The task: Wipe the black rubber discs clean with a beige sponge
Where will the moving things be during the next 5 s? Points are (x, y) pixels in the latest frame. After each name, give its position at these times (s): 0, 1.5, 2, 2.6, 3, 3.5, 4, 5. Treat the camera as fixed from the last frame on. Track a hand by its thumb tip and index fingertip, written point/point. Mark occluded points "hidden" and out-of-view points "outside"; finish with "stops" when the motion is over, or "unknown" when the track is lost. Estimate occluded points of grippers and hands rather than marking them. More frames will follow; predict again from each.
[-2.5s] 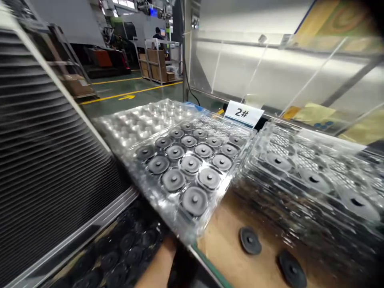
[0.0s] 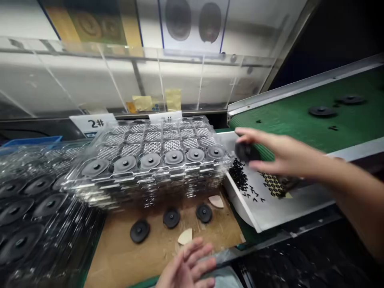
black rubber disc: (245, 150) outside (148, 254) (157, 255) (167, 260) (163, 260) (178, 287) (167, 244)
beige wedge sponge: (185, 237) (185, 237) (180, 247) (154, 269) (176, 268) (167, 237) (176, 234) (189, 229)
left hand: (184, 243)/(203, 236) outside/(169, 281) (135, 261)/(146, 242) (157, 261)/(163, 239) (158, 273)/(168, 240) (157, 266)/(161, 231) (169, 271)/(189, 284) (159, 253)/(165, 231)
right hand: (247, 164)/(239, 132) outside/(168, 258) (179, 246)/(177, 243) (158, 261)/(147, 259) (186, 272)/(171, 268) (176, 242)/(163, 241) (173, 278)/(159, 284) (190, 233)/(186, 221)

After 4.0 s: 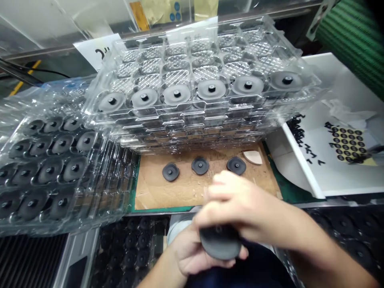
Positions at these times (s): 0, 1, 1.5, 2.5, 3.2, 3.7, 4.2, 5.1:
black rubber disc: (220, 235) (202, 192) (200, 203) (225, 237) (219, 225) (218, 224) (209, 212) (201, 207)
beige wedge sponge: (219, 187) (230, 182) (213, 218) hidden (227, 201) (216, 209) (192, 217) (202, 211)
left hand: (209, 220)/(231, 233) (195, 201)/(197, 179) (199, 212)/(196, 183) (212, 221)/(241, 226) (204, 234)/(227, 204) (210, 228)/(224, 203) (210, 215)/(218, 196) (200, 216)/(202, 183)
right hand: (215, 229)/(199, 232) (231, 186)/(225, 173) (206, 215)/(192, 213) (224, 212)/(209, 216) (229, 204)/(223, 194) (225, 215)/(206, 216) (217, 218)/(197, 216) (204, 216)/(188, 210)

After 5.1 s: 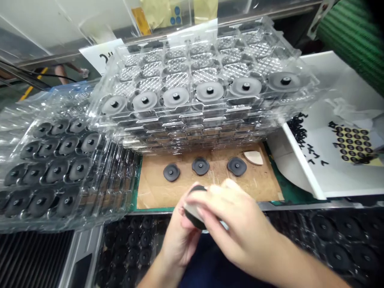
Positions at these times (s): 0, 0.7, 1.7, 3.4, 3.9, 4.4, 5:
black rubber disc: (198, 208) (205, 228) (191, 204) (197, 215) (204, 222) (200, 214) (196, 205)
beige wedge sponge: (196, 211) hidden (227, 214) (226, 211) (207, 202) (208, 201) (209, 199)
left hand: (196, 217)/(200, 185) (198, 226)/(212, 201) (182, 218)/(183, 187) (179, 218)/(201, 196) (193, 228)/(212, 199) unknown
right hand: (200, 217)/(184, 211) (207, 210)/(190, 214) (229, 205)/(221, 202) (225, 204)/(216, 199) (209, 210)/(191, 210) (205, 217)/(187, 219) (218, 202)/(209, 187)

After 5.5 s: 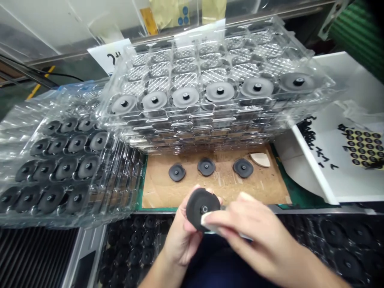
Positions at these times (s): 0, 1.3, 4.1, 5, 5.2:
beige wedge sponge: (212, 222) (223, 185) stops
left hand: (190, 222)/(198, 187) (215, 223)/(193, 186) (299, 283)/(258, 227) unknown

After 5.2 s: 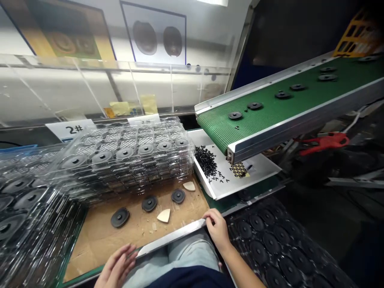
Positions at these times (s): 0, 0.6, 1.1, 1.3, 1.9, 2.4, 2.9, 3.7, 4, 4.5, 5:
black rubber disc: (120, 218) (120, 218) (120, 218) (120, 218) (120, 218) (122, 221) (139, 232) (143, 231) (155, 228) hidden hidden
black rubber disc: (178, 196) (178, 196) (178, 196) (178, 196) (178, 196) (178, 196) (178, 196) (178, 196) (178, 196) (179, 195) (178, 204)
left hand: (131, 244)/(132, 241) (148, 221)/(152, 222) (155, 200)/(160, 204) (168, 220)/(172, 222) outside (124, 222)/(112, 210) (127, 234)/(131, 215) (125, 229)/(140, 227) (132, 231)/(142, 227) (180, 202)/(175, 188) (179, 212)/(167, 184)
right hand: (209, 215)/(205, 219) (202, 213)/(198, 215) (201, 213)/(197, 214) (202, 214)/(198, 215) (202, 217)/(201, 217) (193, 217)/(192, 219) (143, 217)/(139, 235) (144, 218)/(148, 234) (155, 217)/(161, 233) (222, 201)/(227, 212) (206, 209)/(207, 212)

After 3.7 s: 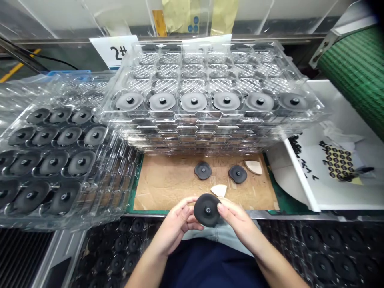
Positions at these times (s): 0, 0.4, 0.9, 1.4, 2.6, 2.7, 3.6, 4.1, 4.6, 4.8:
beige wedge sponge: (219, 190) (219, 190) hidden hidden (219, 192) (219, 192) (190, 227) (228, 220) (229, 209) (229, 205)
black rubber disc: (208, 210) (219, 210) hidden hidden hidden hidden hidden hidden hidden hidden
black rubber disc: (238, 174) (238, 174) (239, 172) (252, 193) (181, 210) (178, 210) (197, 210) (211, 226) (205, 224) (203, 224)
left hand: (191, 206)/(201, 201) (197, 210)/(202, 201) (248, 186)/(239, 164) (261, 210)/(253, 168) (161, 217)/(176, 199) (157, 216)/(170, 197) (195, 235)/(201, 198) (205, 247)/(212, 204) unknown
right hand: (216, 205)/(217, 221) (230, 207)/(229, 222) (316, 209)/(307, 218) (296, 216)/(283, 210) (218, 198)/(216, 187) (221, 193)/(222, 183) (205, 232)/(190, 220) (235, 231)/(220, 220) (215, 229)/(197, 230) (227, 204)/(219, 197)

